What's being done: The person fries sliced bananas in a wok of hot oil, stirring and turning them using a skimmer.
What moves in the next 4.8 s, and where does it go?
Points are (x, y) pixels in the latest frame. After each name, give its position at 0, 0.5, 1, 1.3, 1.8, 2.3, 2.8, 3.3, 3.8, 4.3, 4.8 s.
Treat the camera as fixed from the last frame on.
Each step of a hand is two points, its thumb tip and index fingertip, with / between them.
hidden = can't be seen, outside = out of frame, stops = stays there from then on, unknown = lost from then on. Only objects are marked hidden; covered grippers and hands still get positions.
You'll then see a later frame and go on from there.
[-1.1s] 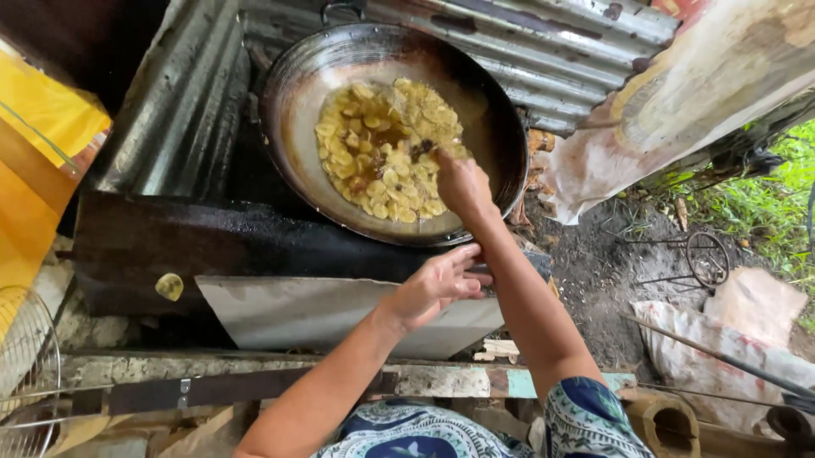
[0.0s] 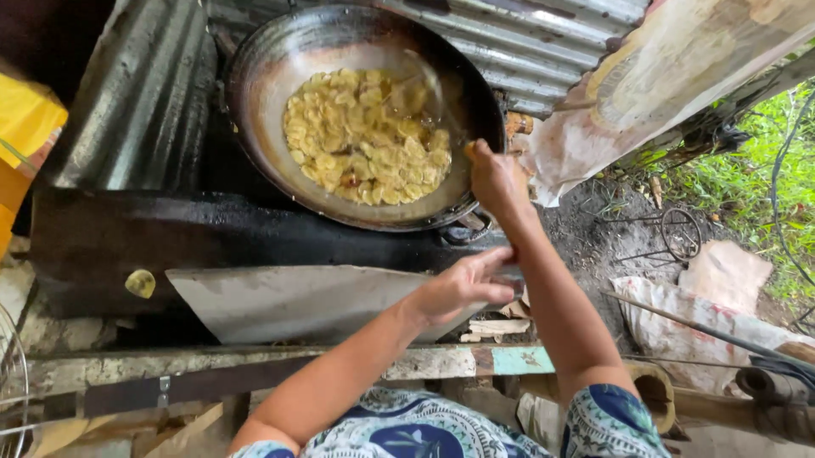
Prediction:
wire skimmer with wooden handle: (433, 108) (394, 166) (360, 115) (399, 81) (399, 92) (396, 111) (409, 123) (368, 94) (377, 95) (398, 74) (429, 88)
batch of yellow banana slices: (365, 139) (353, 135) (344, 123) (360, 105) (363, 114) (367, 130) (362, 129) (357, 127) (358, 133) (358, 130) (367, 137)
left hand: (510, 295)/(525, 253) (520, 314)/(532, 273) (439, 276)/(453, 245) (478, 337)/(496, 293) (474, 331)/(492, 291) (472, 318)/(491, 284) (472, 300)/(489, 273) (455, 281)/(474, 243) (460, 274)/(476, 238) (467, 269)/(480, 233) (488, 286)/(502, 250)
right hand: (486, 163)/(474, 152) (467, 187)/(469, 200) (390, 150)/(394, 163) (440, 171)/(432, 175) (435, 172)/(428, 177) (431, 176)/(422, 176) (447, 183)/(445, 167) (408, 154)/(408, 146) (430, 150)/(425, 130) (441, 136)/(440, 135) (464, 152)/(462, 141)

